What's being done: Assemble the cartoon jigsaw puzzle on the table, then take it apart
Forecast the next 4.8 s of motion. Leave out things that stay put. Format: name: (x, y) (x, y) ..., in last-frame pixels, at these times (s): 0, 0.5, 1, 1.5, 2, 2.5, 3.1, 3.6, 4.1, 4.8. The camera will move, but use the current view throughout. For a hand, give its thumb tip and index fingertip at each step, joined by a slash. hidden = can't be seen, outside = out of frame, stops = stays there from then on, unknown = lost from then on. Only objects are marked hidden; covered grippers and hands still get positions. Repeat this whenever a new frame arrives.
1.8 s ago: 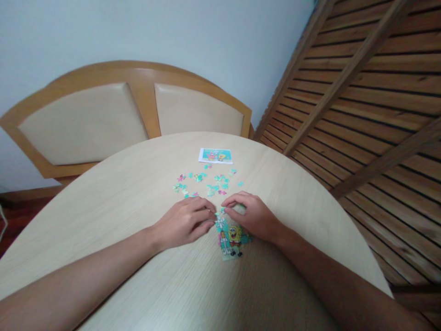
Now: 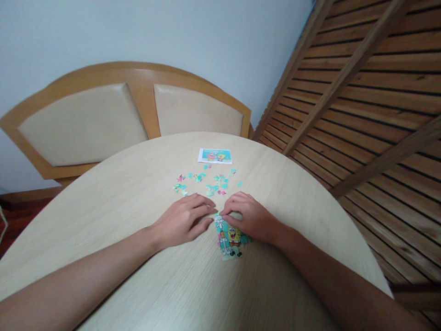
partly assembled cartoon jigsaw puzzle: (231, 239) (231, 239) (231, 239) (231, 239) (231, 239) (231, 239) (231, 239) (231, 247) stops
green and yellow puzzle piece: (199, 178) (199, 178) (199, 178) (199, 178) (200, 179) hidden hidden (204, 205) (205, 215) (207, 215)
left hand: (212, 221)/(220, 215) (211, 216)/(215, 199) (211, 217)/(217, 207) (205, 207)/(207, 199) (204, 206)/(202, 185) (206, 212)/(215, 199) (203, 206)/(211, 203) (200, 206)/(209, 198) (204, 211)/(209, 205) (209, 221)/(212, 213)
right hand: (223, 217)/(223, 218) (223, 218)/(223, 219) (236, 201)/(232, 199) (242, 196)/(240, 197) (242, 196)/(239, 197) (227, 206)/(222, 201) (222, 217)/(216, 199) (223, 238)/(214, 212) stops

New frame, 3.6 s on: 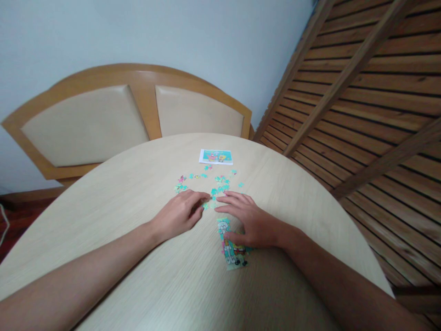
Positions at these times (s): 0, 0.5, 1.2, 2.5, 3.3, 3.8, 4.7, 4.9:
green and yellow puzzle piece: (205, 206) (206, 216) (208, 216) (212, 223) (213, 221) stops
left hand: (201, 207)/(210, 199) (205, 212)/(210, 206) (210, 222)/(212, 213) (213, 224)/(214, 223) (211, 223)/(212, 224) (178, 189)/(179, 186) (182, 200)/(184, 195) (180, 201)/(184, 196)
right hand: (224, 239)/(215, 213) (225, 240)/(215, 213) (222, 242)/(217, 214) (220, 238)/(217, 216) (219, 244)/(212, 221) (221, 247)/(212, 226) (221, 247)/(213, 224) (220, 242)/(212, 218)

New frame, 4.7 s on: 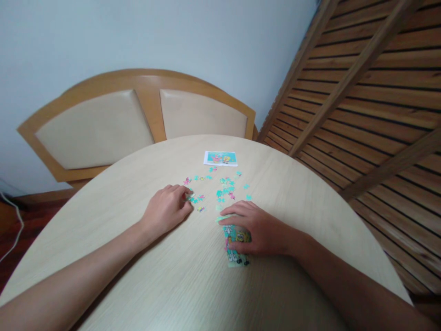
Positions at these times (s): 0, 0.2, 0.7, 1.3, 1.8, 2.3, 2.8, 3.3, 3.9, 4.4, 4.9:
partly assembled cartoon jigsaw puzzle: (236, 246) (236, 245) (236, 246) (236, 247) (238, 245) (238, 245) (238, 245) (241, 239) (241, 240) (240, 236) (241, 235)
left hand: (188, 202)/(190, 197) (186, 204)/(189, 198) (200, 202)/(200, 184) (208, 213)/(214, 195) (211, 230)/(224, 206) (212, 226)/(221, 205) (214, 231)/(227, 222) (218, 248)/(233, 229) (208, 216)/(217, 214) (204, 208)/(207, 203) (205, 212)/(209, 208)
right hand: (228, 250)/(219, 227) (227, 244)/(218, 220) (227, 244)/(218, 218) (228, 239)/(220, 216) (237, 207)/(232, 193) (241, 206)/(237, 196) (257, 198)/(253, 189) (253, 196)/(248, 190) (241, 214)/(236, 202) (236, 234)/(230, 210) (238, 228)/(231, 202)

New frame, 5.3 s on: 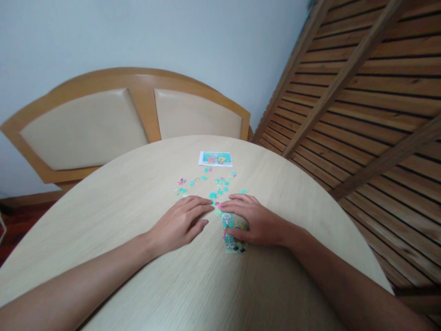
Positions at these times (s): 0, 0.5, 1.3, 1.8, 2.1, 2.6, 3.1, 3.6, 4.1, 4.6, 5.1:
pink and turquoise puzzle piece: (193, 198) (193, 198) (193, 198) (193, 198) (193, 198) (191, 199) (199, 205) (206, 212) (220, 227) stops
left hand: (206, 221)/(218, 210) (200, 207)/(203, 193) (183, 186)/(186, 187) (183, 188)/(186, 188) (187, 192)/(189, 192) (195, 199)/(194, 196) (199, 208)/(200, 208) (204, 212)/(208, 208) (215, 243)/(227, 234) (215, 250)/(230, 237) (212, 246)/(224, 237)

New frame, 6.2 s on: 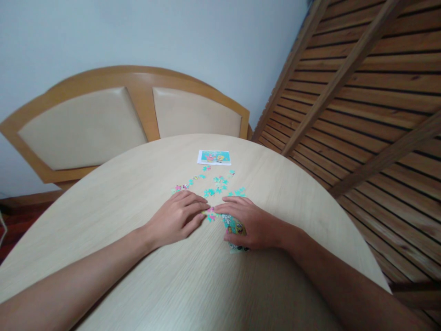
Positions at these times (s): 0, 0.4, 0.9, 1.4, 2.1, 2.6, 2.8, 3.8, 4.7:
pink puzzle piece: (212, 210) (208, 209) (217, 221) (216, 231) stops
left hand: (205, 216)/(213, 210) (204, 217)/(206, 216) (210, 235)/(222, 224) (216, 231)/(216, 231) (215, 231)/(219, 234) (216, 236)/(220, 233) (218, 240)/(222, 231) (218, 246)/(218, 242) (191, 198)/(195, 191)
right hand: (225, 241)/(213, 213) (232, 228)/(225, 215) (227, 225)/(219, 213) (222, 228)/(213, 216) (221, 229)/(213, 216) (221, 229)/(211, 217) (221, 229)/(211, 217) (222, 220)/(213, 213) (244, 196)/(240, 187)

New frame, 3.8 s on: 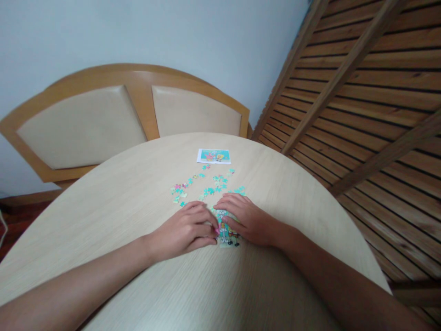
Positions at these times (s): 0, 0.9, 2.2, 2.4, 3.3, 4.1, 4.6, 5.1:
turquoise puzzle piece with dark mark: (232, 171) (232, 171) (235, 175) (236, 175) (246, 177) stops
turquoise puzzle piece: hidden hidden hidden hidden hidden (254, 205) (243, 203) (216, 217)
left hand: (218, 244)/(218, 241) (191, 197)/(194, 190) (187, 193)/(190, 190) (187, 194)/(190, 190) (187, 194)/(190, 190) (204, 217)/(213, 213) (206, 220)/(216, 217) (209, 226)/(213, 219)
right hand: (222, 219)/(213, 212) (244, 195)/(240, 185) (233, 192)/(234, 177) (236, 191)/(236, 181) (246, 189)/(244, 183) (256, 208)/(252, 204) (243, 206)/(242, 205) (217, 217)/(215, 218)

